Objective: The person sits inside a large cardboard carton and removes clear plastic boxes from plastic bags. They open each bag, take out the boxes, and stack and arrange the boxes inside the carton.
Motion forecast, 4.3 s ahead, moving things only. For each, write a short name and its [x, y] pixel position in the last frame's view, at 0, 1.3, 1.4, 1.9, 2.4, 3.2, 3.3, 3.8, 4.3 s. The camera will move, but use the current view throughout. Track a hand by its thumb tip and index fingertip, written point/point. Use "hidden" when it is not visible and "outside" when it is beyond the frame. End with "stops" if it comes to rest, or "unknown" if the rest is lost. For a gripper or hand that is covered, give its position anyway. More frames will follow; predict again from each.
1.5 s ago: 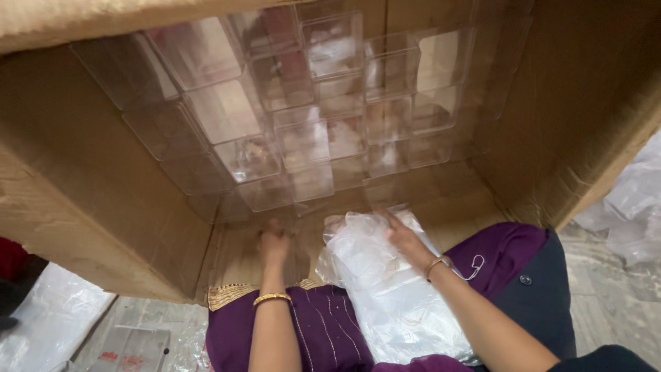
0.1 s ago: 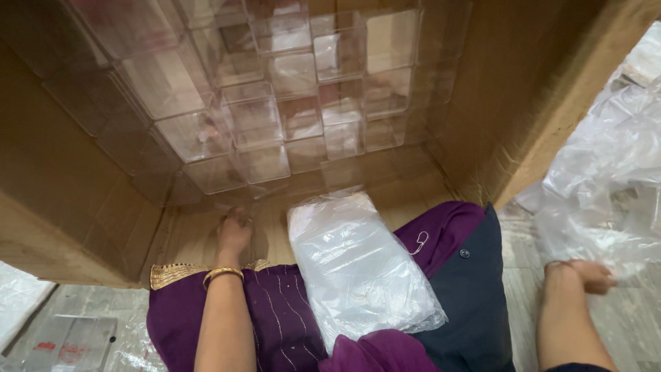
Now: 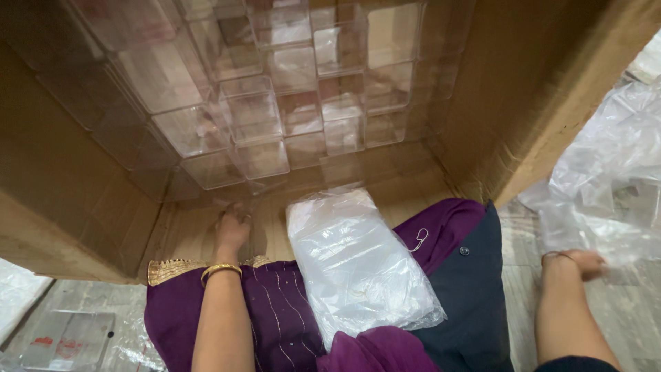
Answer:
empty clear plastic bag: [589, 227] [526, 228] stops
clear plastic box: [238, 207] [239, 224] [238, 224] [237, 223] [238, 223] [235, 218] [236, 217] [235, 233] [240, 246]
left hand: [249, 214]/[239, 199] [260, 218]/[248, 199] [259, 218]/[247, 198] [256, 216]/[248, 199] [253, 214]/[252, 194] [264, 215]/[249, 195] [270, 210]/[250, 191] [274, 225]/[275, 214] [275, 229]/[279, 222]
right hand: [611, 258]/[603, 251] [352, 223]/[350, 209] [353, 224]/[349, 212] [350, 224]/[346, 212] [351, 224]/[348, 212] [353, 217]/[349, 206] [344, 207]/[343, 193] [290, 188]/[312, 161] [286, 178]/[296, 156]

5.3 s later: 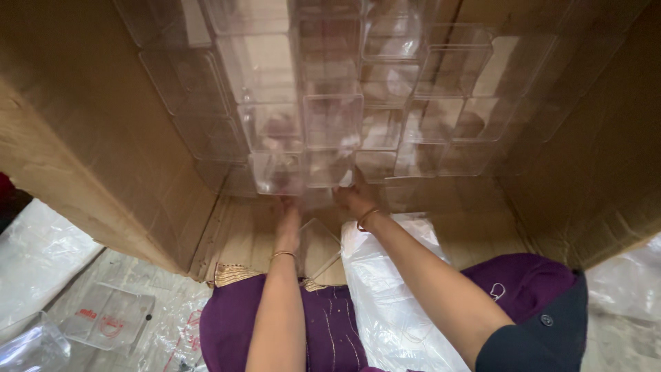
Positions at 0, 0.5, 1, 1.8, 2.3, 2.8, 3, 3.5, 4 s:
clear plastic box: [318, 198] [318, 197] [308, 208] [264, 229] [228, 206] [233, 200] stops
clear plastic box: hidden hidden hidden hidden [371, 157] [354, 194] [357, 196] [361, 198] [396, 173]
left hand: [297, 193]/[275, 190] [305, 188]/[296, 187] [298, 195]/[289, 194] [255, 197]/[248, 223] [205, 179]/[208, 196] [229, 191]/[192, 190] [236, 202]/[199, 190] [226, 202]/[203, 195] [232, 195]/[190, 190]
right hand: [333, 189]/[351, 166] [338, 174]/[347, 156] [336, 168]/[348, 149] [341, 197]/[350, 186] [348, 207]/[347, 194] [346, 211]/[352, 196] [355, 206]/[363, 195] [398, 193]/[379, 187] [408, 183]/[419, 164]

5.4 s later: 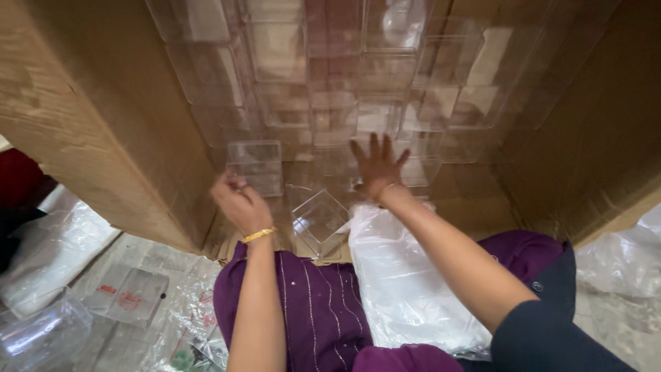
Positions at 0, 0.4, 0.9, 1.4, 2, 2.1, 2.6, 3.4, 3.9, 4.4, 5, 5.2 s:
clear plastic box: hidden [301, 178] [301, 184] [304, 183] [214, 120] [215, 123] [237, 127] [230, 136] [228, 131] stops
clear plastic box: [336, 165] [336, 165] [322, 140] [358, 134] [312, 148] [300, 156] [296, 175] [296, 183] stops
left hand: [244, 184]/[231, 170] [319, 191]/[318, 177] [314, 202]/[309, 180] [316, 192]/[307, 174] [203, 148]/[188, 116] [200, 142]/[193, 113] [218, 135]/[225, 108] [261, 148]/[206, 129] [253, 172]/[209, 155] [255, 184]/[224, 163] [282, 186]/[287, 183] [281, 184]/[286, 179]
right hand: [354, 188]/[355, 142] [369, 185]/[366, 138] [318, 170]/[323, 138] [352, 172]/[385, 122] [327, 180]/[321, 152] [313, 184]/[310, 158] [311, 203]/[306, 181] [306, 243]/[302, 212] [314, 262]/[299, 213] [321, 257]/[309, 209] [318, 253]/[322, 209] [322, 247]/[329, 210]

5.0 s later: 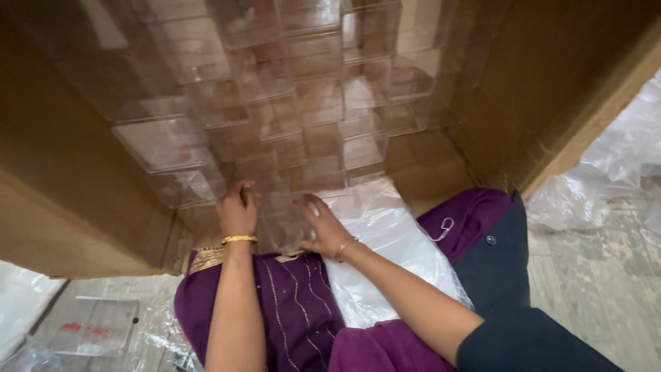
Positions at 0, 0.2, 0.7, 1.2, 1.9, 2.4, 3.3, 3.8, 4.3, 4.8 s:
clear plastic box: [285, 222] [288, 217] [278, 144] [277, 122] [287, 125] [286, 123] [276, 116] stops
clear plastic box: [253, 186] [254, 182] [255, 187] [256, 185] [254, 179] [247, 181] [226, 172] stops
left hand: [245, 187]/[251, 183] [244, 184]/[249, 179] [245, 185]/[246, 178] [253, 187]/[249, 169] [289, 198]/[274, 174] [293, 197]/[273, 172] [309, 201]/[304, 190] [303, 185]/[293, 172] [320, 235]/[319, 216] [319, 215]/[315, 209]
right hand: [296, 246]/[291, 202] [298, 240]/[299, 202] [287, 157]/[289, 135] [311, 174]/[308, 109] [307, 158]/[310, 112] [304, 136]/[294, 106] [252, 169]/[230, 140] [378, 179]/[360, 150] [382, 168]/[379, 157] [388, 174]/[385, 165]

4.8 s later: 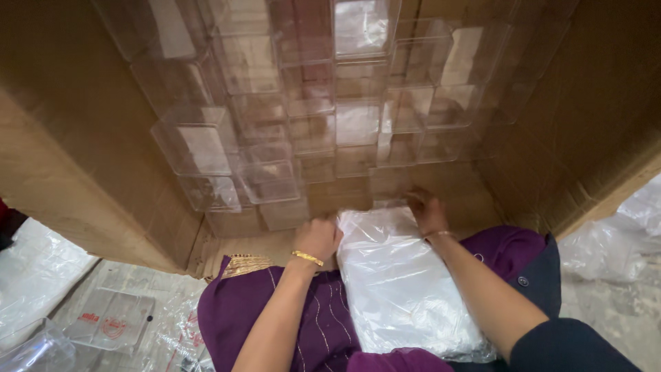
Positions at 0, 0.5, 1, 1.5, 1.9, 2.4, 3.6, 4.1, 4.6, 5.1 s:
clear plastic box: [390, 188] [383, 187] [370, 191] [276, 181] [277, 220] [277, 232] stops
clear plastic box: [362, 28] [362, 28] [362, 28] [362, 28] [362, 28] [362, 28] [349, 59] [326, 184] [317, 186] [320, 218]
clear plastic box: [417, 60] [417, 60] [417, 60] [417, 60] [417, 60] [417, 60] [434, 56] [441, 67] [451, 62] [347, 168]
left hand: [336, 231]/[332, 224] [328, 197]/[321, 175] [329, 217]/[311, 189] [345, 204]/[333, 185] [304, 222]/[312, 196] [300, 246]/[294, 221] [354, 58]/[358, 15] [332, 171]/[336, 152] [327, 174]/[326, 152] [325, 242]/[325, 220]
right hand: [408, 198]/[406, 189] [391, 194]/[398, 188] [379, 191]/[402, 172] [307, 205]/[320, 160] [304, 236]/[297, 203] [307, 232]/[298, 215] [420, 93]/[420, 31] [447, 101]/[440, 46] [452, 95]/[453, 35] [358, 182]/[355, 131]

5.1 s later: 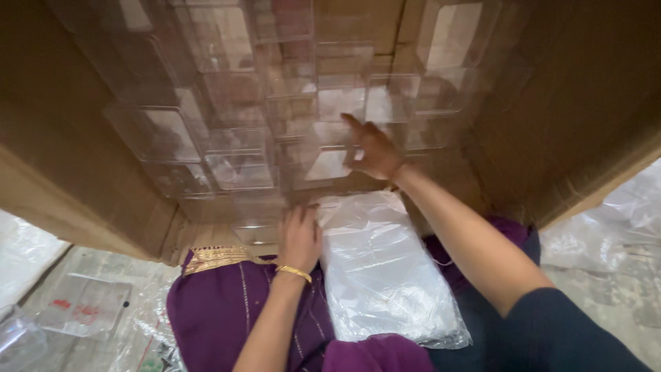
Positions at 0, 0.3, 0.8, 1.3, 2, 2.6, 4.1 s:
clear plastic box: [333, 150] [301, 141] [299, 153] stops
clear plastic box: [452, 36] [452, 36] [467, 28] [429, 47] [295, 125] stops
left hand: [313, 225]/[313, 203] [318, 220]/[321, 204] [315, 213]/[321, 204] [314, 214]/[317, 202] [334, 222]/[337, 210] [332, 221]/[336, 210] [315, 223]/[317, 210]
right hand: [348, 164]/[345, 111] [340, 139]/[331, 104] [465, 46]/outside [430, 63]/[435, 33] [351, 123]/[358, 103] [371, 68]/[376, 21] [374, 229]/[377, 205]

